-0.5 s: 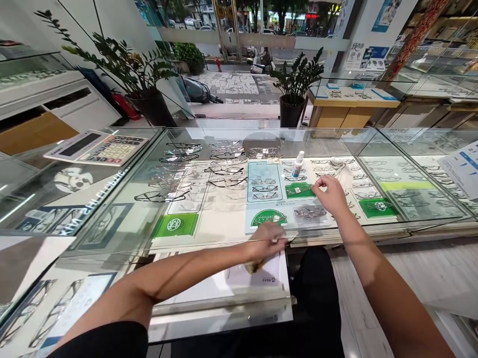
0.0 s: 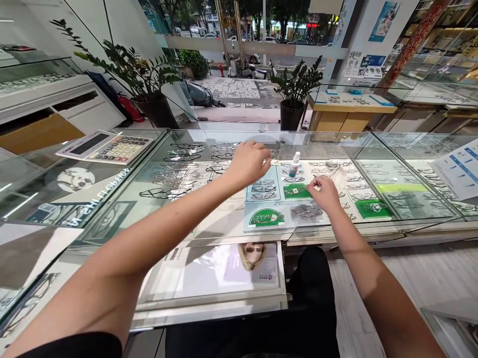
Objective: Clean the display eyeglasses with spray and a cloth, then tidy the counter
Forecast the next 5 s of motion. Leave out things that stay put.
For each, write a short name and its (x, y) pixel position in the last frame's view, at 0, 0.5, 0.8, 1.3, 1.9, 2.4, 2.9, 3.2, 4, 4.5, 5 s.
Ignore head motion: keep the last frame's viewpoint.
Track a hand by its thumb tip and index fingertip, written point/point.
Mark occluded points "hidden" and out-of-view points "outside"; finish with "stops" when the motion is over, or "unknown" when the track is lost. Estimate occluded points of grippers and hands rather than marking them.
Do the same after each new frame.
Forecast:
thin-rimmed eyeglasses with white tag: (265, 153) (268, 152) (267, 151) (255, 167) (255, 263) (244, 201) (254, 174) (261, 169) (263, 171) stops
left hand: (269, 159)/(268, 162) (265, 156)/(262, 155) (262, 154)/(262, 157) (256, 177)/(261, 179) (240, 265)/(236, 274) (243, 207)/(248, 202) (262, 184)/(260, 177) (262, 176)/(266, 172) (260, 178)/(264, 176) (261, 175)/(262, 175) (264, 172)/(264, 171)

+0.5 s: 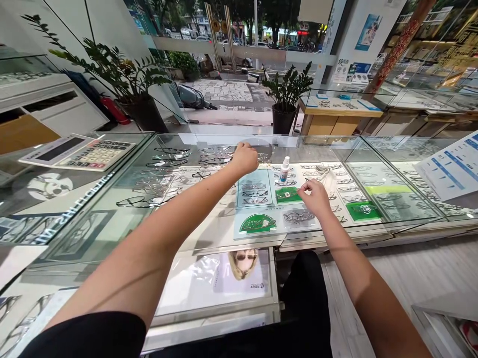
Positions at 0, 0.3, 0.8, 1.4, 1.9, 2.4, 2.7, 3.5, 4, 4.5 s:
thin-rimmed eyeglasses with white tag: (259, 156) (258, 155) (244, 173) (245, 273) (235, 207) (245, 179) (253, 173) (255, 175) stops
left hand: (256, 161)/(253, 159) (252, 159)/(253, 161) (245, 183)/(250, 185) (229, 277)/(224, 287) (233, 213)/(239, 208) (254, 189)/(252, 181) (253, 181)/(258, 176) (252, 183)/(256, 180) (253, 179)/(254, 180) (256, 176)/(256, 175)

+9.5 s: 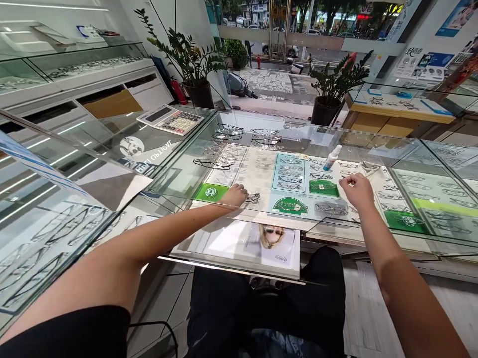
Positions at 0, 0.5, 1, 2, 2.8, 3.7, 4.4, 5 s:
thin brown-rimmed eyeglasses: (265, 140) (265, 140) (265, 140) (265, 140) (264, 140) (236, 229) (244, 192) (248, 175)
left hand: (243, 198)/(244, 200) (248, 198)/(248, 200) (248, 203)/(247, 204) (182, 162)/(184, 161) (183, 163)/(183, 157) stops
right hand: (340, 181)/(343, 186) (341, 181)/(343, 187) (340, 182)/(343, 187) (273, 154)/(270, 152) (273, 145)/(273, 151) (250, 226)/(250, 231) unknown

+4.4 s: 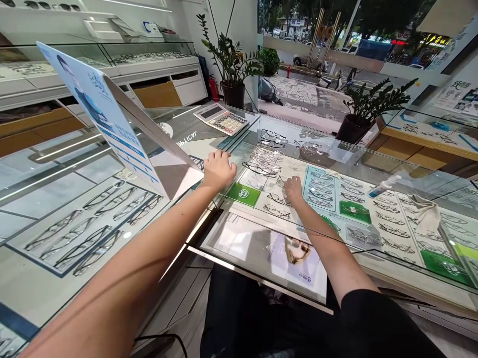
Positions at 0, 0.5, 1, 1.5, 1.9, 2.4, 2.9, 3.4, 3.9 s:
thin brown-rimmed eyeglasses: (279, 201) (281, 183) (282, 184) (286, 189) stops
light wire-frame eyeglasses: (308, 146) (308, 146) (308, 146) (308, 146) (308, 146) (309, 144) (306, 146) (306, 151) (265, 236)

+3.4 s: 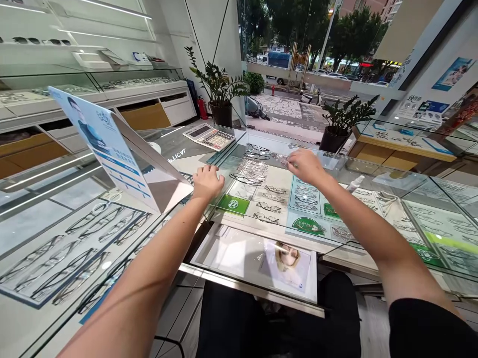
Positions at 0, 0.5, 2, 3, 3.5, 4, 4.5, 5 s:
light wire-frame eyeglasses: (284, 160) (253, 240) hidden (277, 180) stops
black-framed eyeglasses: (246, 180) (246, 180) (246, 180) (246, 180) (246, 180) (243, 178) (243, 177) (231, 253)
right hand: (289, 166)/(287, 169) (264, 241)/(263, 247) unknown

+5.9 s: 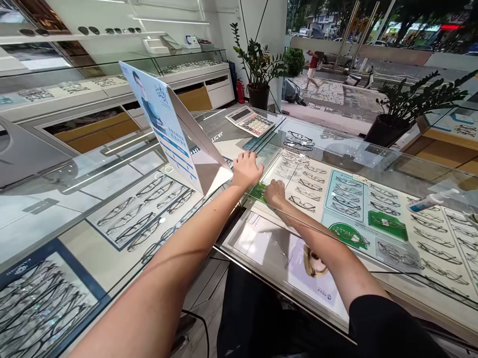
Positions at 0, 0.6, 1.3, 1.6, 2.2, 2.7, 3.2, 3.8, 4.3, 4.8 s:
black-framed eyeglasses: (266, 192) (273, 184) stops
pinkish thin-framed eyeglasses: (290, 162) (290, 162) (290, 162) (290, 162) (290, 162) (290, 162) (291, 156) (285, 160) (270, 227) (281, 175)
right hand: (266, 191)/(267, 193) (275, 181)/(272, 183) (274, 187)/(270, 187) (275, 186)/(270, 187) (263, 215)/(262, 216) (292, 171)/(293, 174) (291, 157)/(292, 158) (294, 167)/(287, 170) (282, 228)/(278, 229) (284, 182)/(281, 180)

